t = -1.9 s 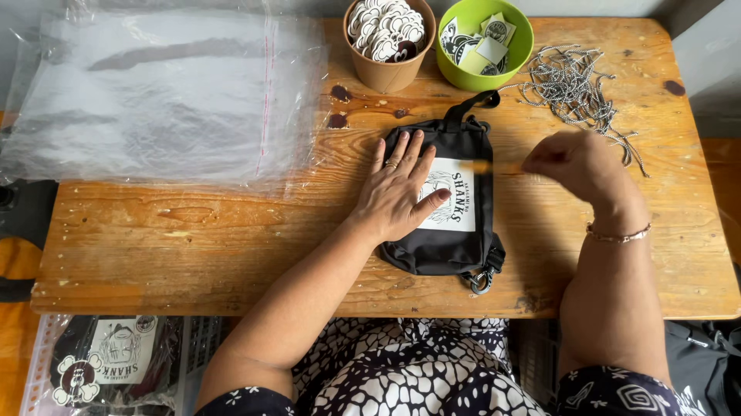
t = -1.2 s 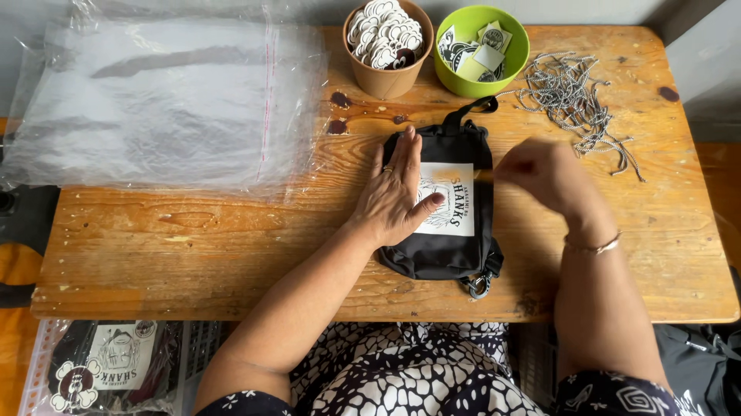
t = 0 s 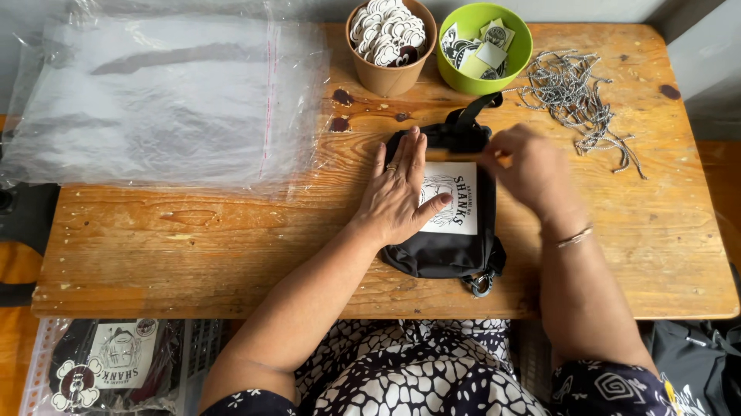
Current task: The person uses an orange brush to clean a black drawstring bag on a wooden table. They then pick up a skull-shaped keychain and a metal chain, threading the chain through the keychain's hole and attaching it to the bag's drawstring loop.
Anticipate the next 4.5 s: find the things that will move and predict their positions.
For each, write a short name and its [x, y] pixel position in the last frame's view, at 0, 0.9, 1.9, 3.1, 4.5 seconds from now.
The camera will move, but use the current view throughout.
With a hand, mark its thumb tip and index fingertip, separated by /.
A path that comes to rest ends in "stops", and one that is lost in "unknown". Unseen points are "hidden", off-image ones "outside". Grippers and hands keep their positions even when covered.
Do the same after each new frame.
orange toothbrush: [475, 157] [549, 145] [450, 166] [518, 139] [526, 174]
left hand: [448, 198]/[422, 135] [447, 204]/[430, 150] [446, 205]/[410, 132] [446, 198]/[412, 135] [438, 200]/[428, 153]
right hand: [481, 157]/[488, 155] [553, 148]/[563, 147] [446, 174]/[450, 165] [523, 143]/[534, 144] [534, 173]/[538, 171]

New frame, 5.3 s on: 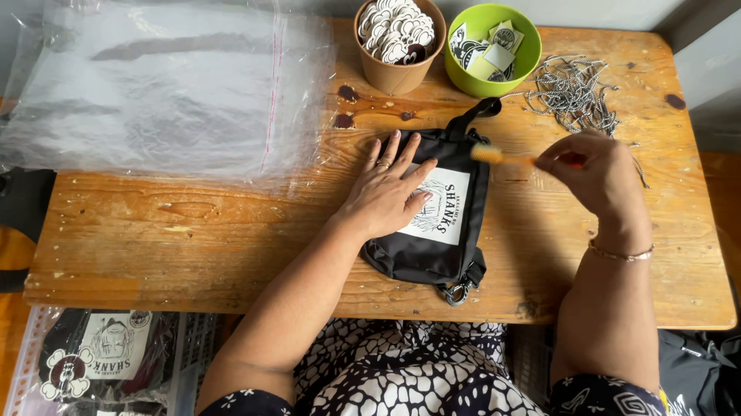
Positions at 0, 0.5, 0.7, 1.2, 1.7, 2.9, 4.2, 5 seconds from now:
orange toothbrush: [530, 161] [484, 224] [516, 147] [505, 164] [477, 178] [534, 175] [536, 184] [527, 147]
left hand: [429, 195]/[435, 160] [434, 184]/[423, 145] [434, 186]/[423, 149] [435, 188]/[422, 144] [434, 185]/[421, 149] [432, 213]/[421, 149] stops
right hand: [536, 162]/[546, 160] [490, 222]/[492, 218] [523, 150]/[532, 148] [515, 166]/[520, 166] [488, 181]/[488, 171] [544, 175]/[551, 175] [543, 186]/[558, 187] [534, 148]/[543, 149]

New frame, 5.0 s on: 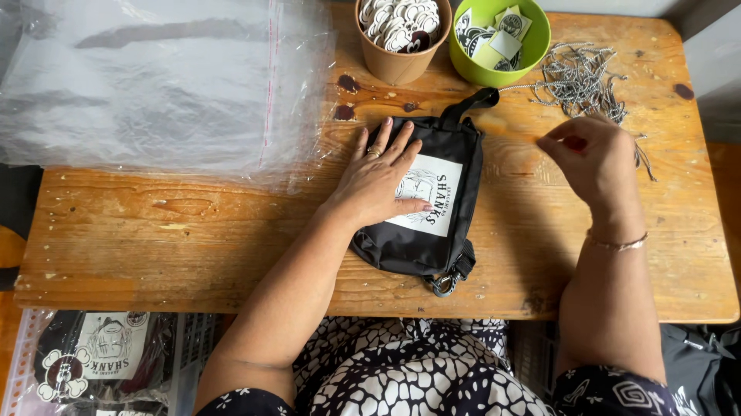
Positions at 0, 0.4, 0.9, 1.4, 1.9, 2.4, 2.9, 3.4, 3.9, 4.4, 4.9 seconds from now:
orange toothbrush: [533, 140] [530, 137] [550, 152] [515, 150] [490, 145] [465, 145] [462, 134] [515, 156] [440, 234] [500, 208] [548, 142]
left hand: [430, 208]/[419, 140] [430, 207]/[419, 140] [440, 209]/[410, 116] [439, 212]/[408, 135] [441, 212]/[407, 137] [446, 207]/[406, 140] [449, 206]/[404, 144] [438, 184]/[404, 134] [429, 173]/[405, 132] [430, 182]/[406, 134] [417, 168]/[387, 148]
right hand: [540, 141]/[549, 141] [536, 139]/[545, 140] [559, 162]/[571, 154] [523, 157]/[534, 149] [501, 149]/[510, 139] [470, 152]/[483, 144] [470, 144]/[485, 140] [524, 158]/[532, 156] [441, 232]/[463, 229] [512, 208]/[513, 208] [552, 146]/[562, 150]

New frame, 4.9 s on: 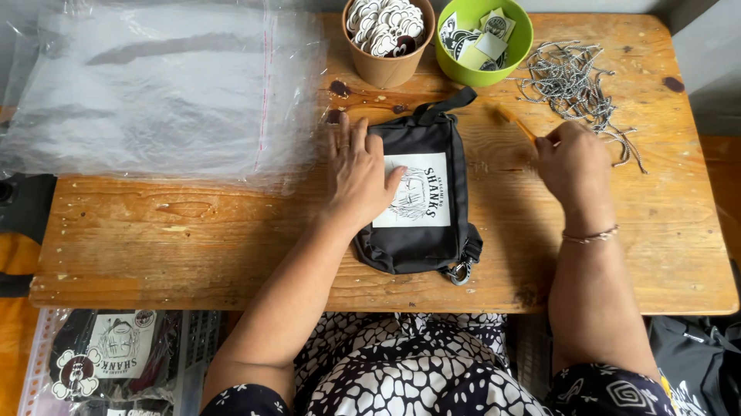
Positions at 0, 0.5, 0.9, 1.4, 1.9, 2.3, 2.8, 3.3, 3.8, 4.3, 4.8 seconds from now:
black bag with white Shanks patch: [412, 193] [409, 191] [415, 202] [450, 209] [456, 220] [453, 223] [446, 232] [449, 227] [446, 224] [434, 225] [418, 196]
left hand: [405, 168]/[376, 150] [426, 135]/[412, 115] [440, 140]/[434, 119] [448, 107]/[434, 119] [435, 120]/[416, 104] [435, 154]/[427, 135] [435, 174]/[449, 152] [449, 155]/[451, 161] [442, 176]/[435, 163] [424, 167]/[412, 159] [378, 152]/[367, 136]
right hand: [541, 142]/[551, 146] [469, 153]/[474, 149] [448, 184]/[460, 160] [467, 170]/[474, 141] [452, 165]/[460, 154] [451, 172]/[452, 157] [443, 172]/[442, 153] [449, 165]/[453, 154] [437, 173]/[440, 155] [435, 204]/[437, 170] [475, 181]/[488, 149]

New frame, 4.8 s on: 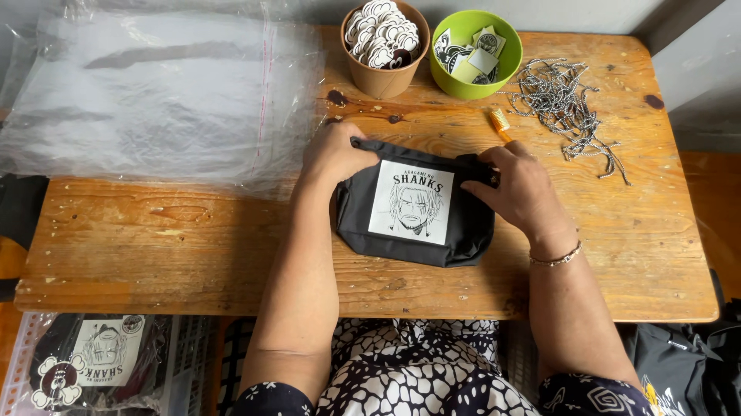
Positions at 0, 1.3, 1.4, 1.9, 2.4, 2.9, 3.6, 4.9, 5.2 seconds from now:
black bag with white Shanks patch: [413, 203] [402, 200] [402, 200] [402, 201] [401, 203] [399, 206] stops
left hand: [375, 160]/[365, 144] [446, 157]/[436, 142] [449, 156]/[437, 143] [449, 152]/[449, 139] [449, 146]/[451, 141] [448, 151]/[446, 152] [436, 156]/[446, 145] [424, 155]/[426, 159] [434, 160]/[432, 158]
right hand: [469, 189]/[482, 159] [461, 175]/[467, 147] [460, 175]/[466, 147] [475, 153]/[473, 138] [471, 156]/[474, 135] [466, 157]/[470, 137] [466, 156]/[467, 149] [446, 177]/[464, 151] [447, 176]/[463, 152]

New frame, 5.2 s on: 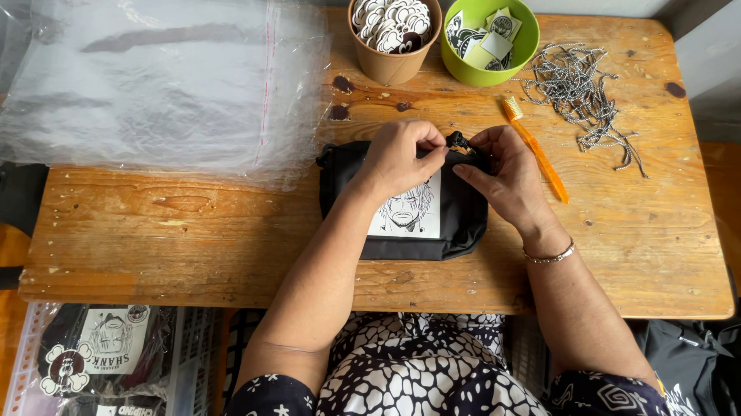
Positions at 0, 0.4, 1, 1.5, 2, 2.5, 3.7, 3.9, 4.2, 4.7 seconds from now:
left hand: [444, 151]/[441, 149] [446, 162]/[444, 148] [453, 166]/[437, 139] [446, 149]/[449, 145] [455, 157]/[441, 147] [447, 153]/[437, 164] [444, 141]/[430, 137] [441, 144]/[429, 133] [427, 121]/[415, 116] [399, 41]/[386, 25]
right hand: [456, 168]/[474, 143] [453, 171]/[471, 142] [454, 174]/[469, 138] [446, 177]/[466, 132] [441, 177]/[459, 134] [438, 181]/[455, 140] [447, 170]/[454, 144] [448, 169]/[456, 145] [449, 171]/[457, 144] [462, 151]/[464, 126]

